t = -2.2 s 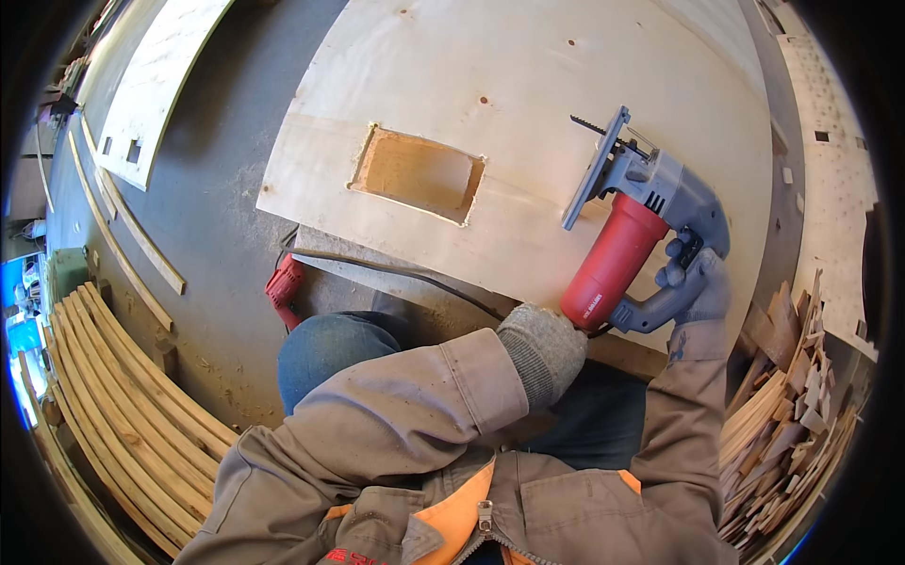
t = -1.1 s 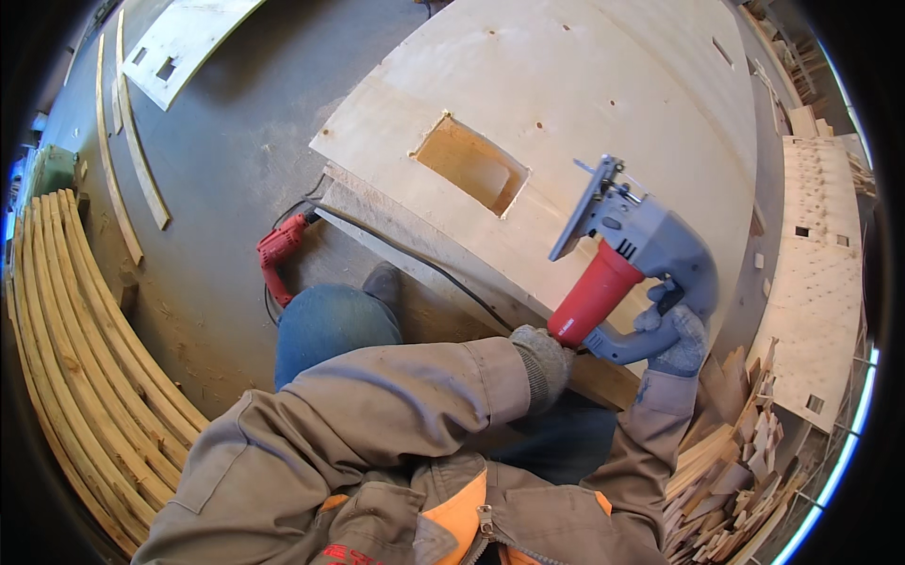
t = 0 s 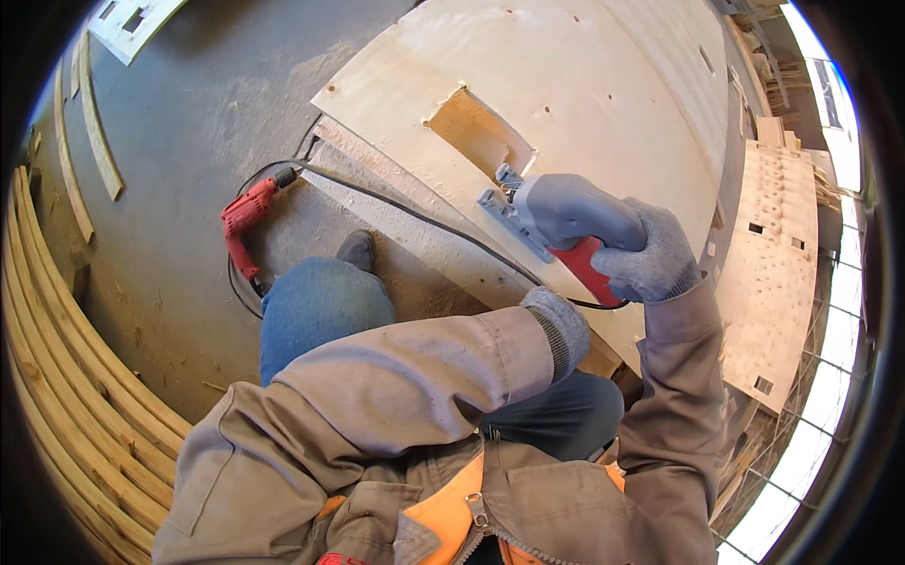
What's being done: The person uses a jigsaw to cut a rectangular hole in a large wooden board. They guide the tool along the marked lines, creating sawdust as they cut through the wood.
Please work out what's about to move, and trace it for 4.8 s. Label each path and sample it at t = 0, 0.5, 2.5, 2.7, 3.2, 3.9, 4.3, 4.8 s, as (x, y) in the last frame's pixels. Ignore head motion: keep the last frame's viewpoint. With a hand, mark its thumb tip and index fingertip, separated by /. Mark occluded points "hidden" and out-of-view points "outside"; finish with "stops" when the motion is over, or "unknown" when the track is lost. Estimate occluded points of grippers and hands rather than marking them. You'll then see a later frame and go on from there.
red and grey jigsaw: (563, 230) (558, 227) (529, 192) (527, 190) (550, 207) (555, 210) (558, 206) (577, 225)
black power cord: (438, 226) (434, 219) (430, 221) (426, 222) (428, 217) (426, 222) (443, 226) (458, 238)
left hand: (560, 353)/(560, 333) (566, 355)/(571, 343) (577, 357)/(584, 342) (575, 355)/(581, 340) (570, 348)/(576, 336) (558, 347)/(559, 334) (547, 353)/(542, 331) (532, 355)/(548, 341)
right hand: (601, 257)/(603, 234) (602, 257)/(604, 233) (571, 212)/(568, 182) (568, 209)/(563, 178) (589, 228)/(587, 196) (576, 241)/(596, 212) (569, 250)/(589, 220) (572, 272)/(592, 247)

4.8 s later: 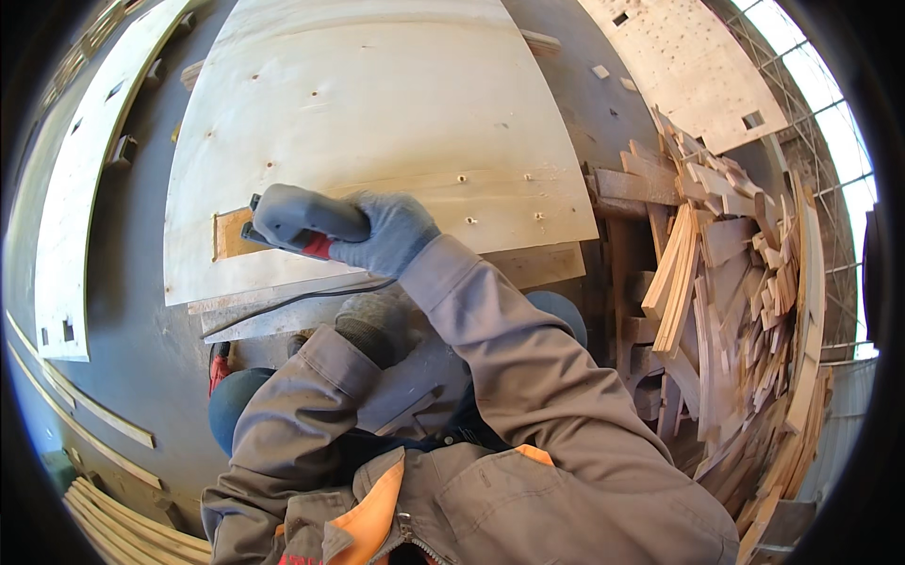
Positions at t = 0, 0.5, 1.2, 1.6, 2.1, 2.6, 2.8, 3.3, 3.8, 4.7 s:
red and grey jigsaw: (297, 223) (289, 224) (478, 215) (531, 256) (524, 249) (529, 242) (524, 238) (522, 240) (539, 248) (520, 243)
black power cord: (297, 298) (279, 307) (309, 311) (312, 322) (298, 333) (295, 332) (372, 324) (339, 295) (353, 324) (329, 339)
left hand: (424, 322)/(431, 299) (426, 318)/(431, 302) (438, 354)/(432, 330) (447, 373)/(440, 358) (428, 351)/(422, 340) (380, 362)/(385, 349) (333, 343)/(339, 330) (138, 306)/(139, 310) (232, 316)/(230, 314) (184, 314)/(185, 316)
right hand: (331, 252)/(338, 215) (322, 254)/(323, 219) (512, 249)/(527, 225) (566, 283)/(576, 267) (561, 264)/(571, 251) (575, 248)/(579, 231) (565, 242)/(569, 228) (559, 245)/(567, 232) (571, 246)/(581, 234) (554, 244)/(563, 231)

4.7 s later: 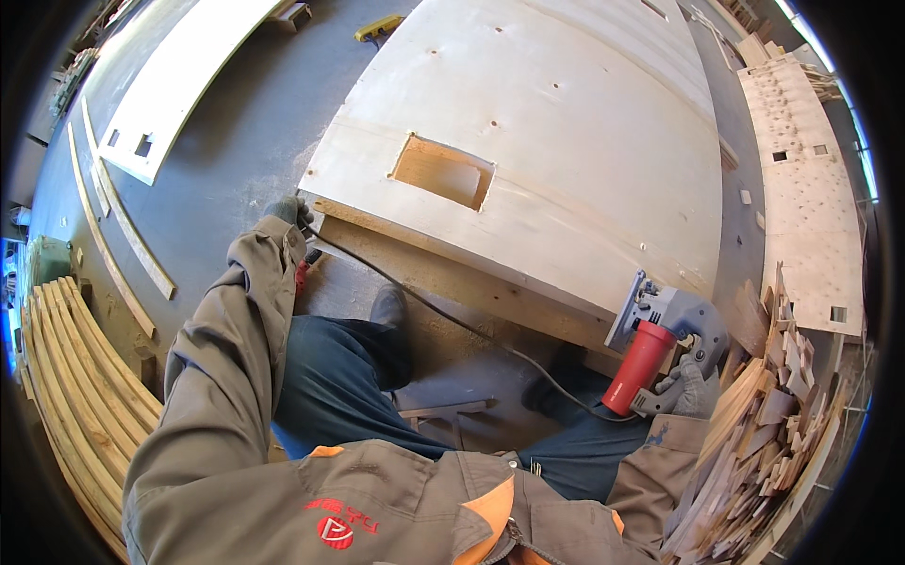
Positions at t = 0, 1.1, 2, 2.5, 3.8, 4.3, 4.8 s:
black power cord: (438, 311) (432, 214) stops
left hand: (300, 199)/(301, 202) (519, 266)/(501, 237) (607, 331)/(613, 312) (611, 333)/(614, 319) (607, 333)/(613, 318) (608, 329)/(613, 313) (610, 325)/(614, 309)
right hand: (686, 353)/(693, 346) (679, 352)/(686, 346) (691, 324)/(682, 324) (703, 318)/(687, 318) (703, 312)/(686, 319) (705, 317)/(688, 314) (708, 309)/(689, 313)

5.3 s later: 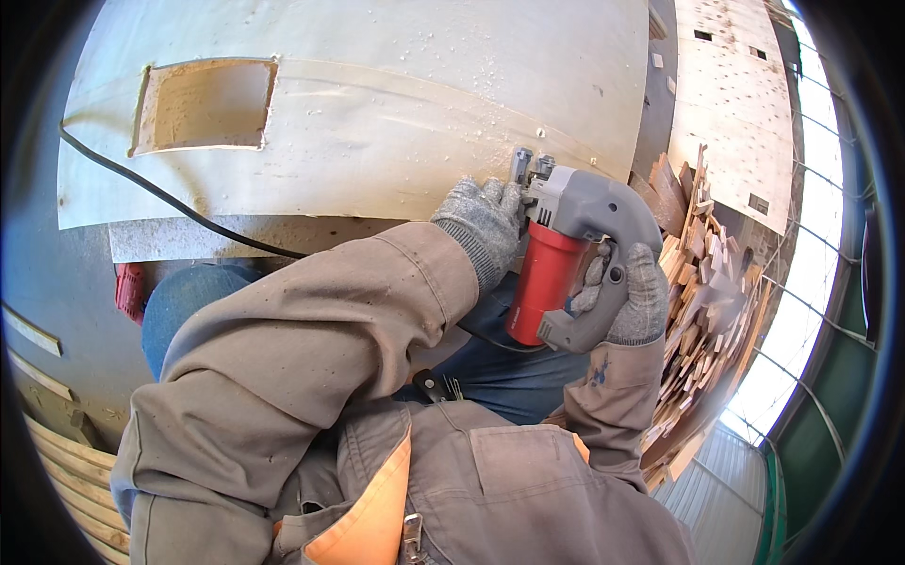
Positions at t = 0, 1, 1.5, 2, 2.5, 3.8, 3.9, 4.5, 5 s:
red and grey jigsaw: (570, 242) (573, 231) (575, 224) (575, 217) (579, 212) (582, 202) (578, 195) (565, 182) (527, 136)
left hand: (494, 247)/(503, 212) (500, 240)/(505, 206) (502, 235)/(506, 202) (504, 230)/(510, 195) (504, 230)/(510, 191) (497, 267)/(498, 234) (495, 271)/(498, 237) (425, 300)/(417, 272) (418, 358)/(410, 335)
right hand: (637, 246)/(610, 238) (644, 234)/(615, 234) (649, 228)/(618, 221) (651, 220)/(621, 214) (657, 210)/(626, 205) (624, 194)/(612, 187) (621, 185)/(608, 178) (591, 147)/(582, 157) (538, 92)/(544, 97)

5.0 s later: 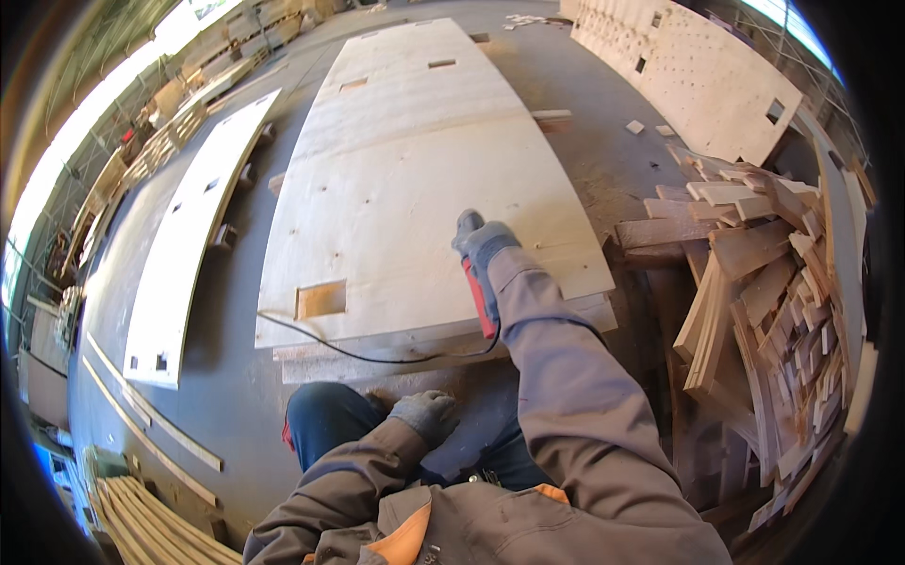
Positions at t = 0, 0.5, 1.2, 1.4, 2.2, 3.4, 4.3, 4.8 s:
red and grey jigsaw: (475, 261) (479, 268) (481, 262) (490, 261) (481, 265) (582, 266) (588, 285) (585, 285)
left hand: (455, 419)/(451, 407) (468, 328)/(465, 311) (485, 309)/(481, 303) (499, 307)/(497, 298) (454, 284)/(449, 278) (454, 277)/(447, 275) (494, 306)/(490, 302) (495, 307)/(489, 302)
right hand: (452, 237)/(469, 236) (468, 244)/(483, 251) (474, 246)/(484, 252) (484, 246)/(497, 252) (475, 263)/(493, 250) (607, 279)/(614, 256) (610, 299)/(618, 277) (604, 294)/(612, 272)

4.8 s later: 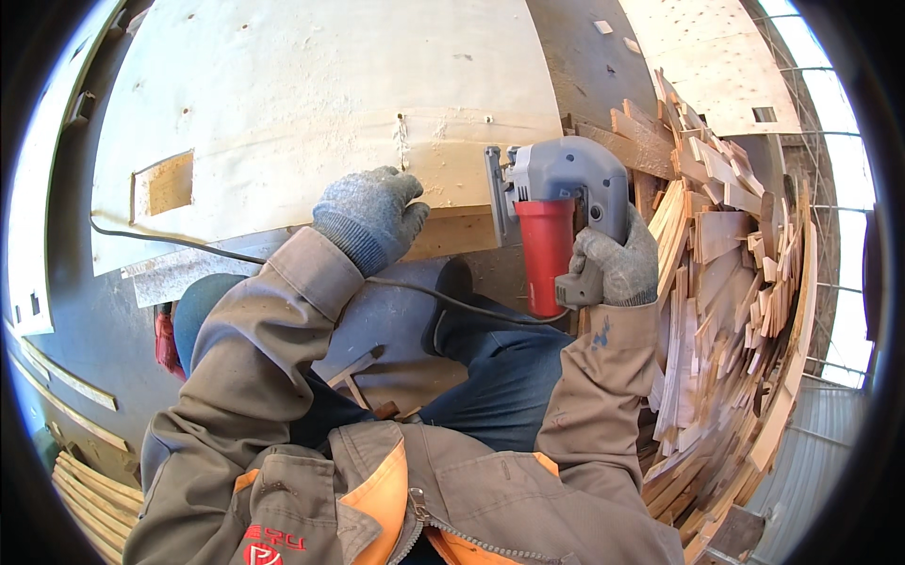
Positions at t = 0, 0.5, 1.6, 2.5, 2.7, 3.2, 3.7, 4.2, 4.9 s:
red and grey jigsaw: (554, 209) (542, 200) (535, 201) (533, 201) (532, 200) (532, 195) (530, 188) (529, 185) (526, 175)
left hand: (418, 210)/(407, 197) (460, 231)/(461, 187) (485, 240)/(488, 200) (485, 240)/(488, 199) (486, 241)/(488, 199) (487, 240)/(486, 195) (489, 234)/(486, 189) (486, 227)/(485, 188) (485, 222)/(484, 179)
right hand: (584, 237)/(592, 204) (571, 222)/(577, 193) (589, 180)/(571, 194) (582, 181)/(569, 194) (583, 180)/(570, 192) (581, 174)/(570, 186) (580, 167)/(568, 179) (580, 162)/(567, 175) (576, 148)/(567, 163)

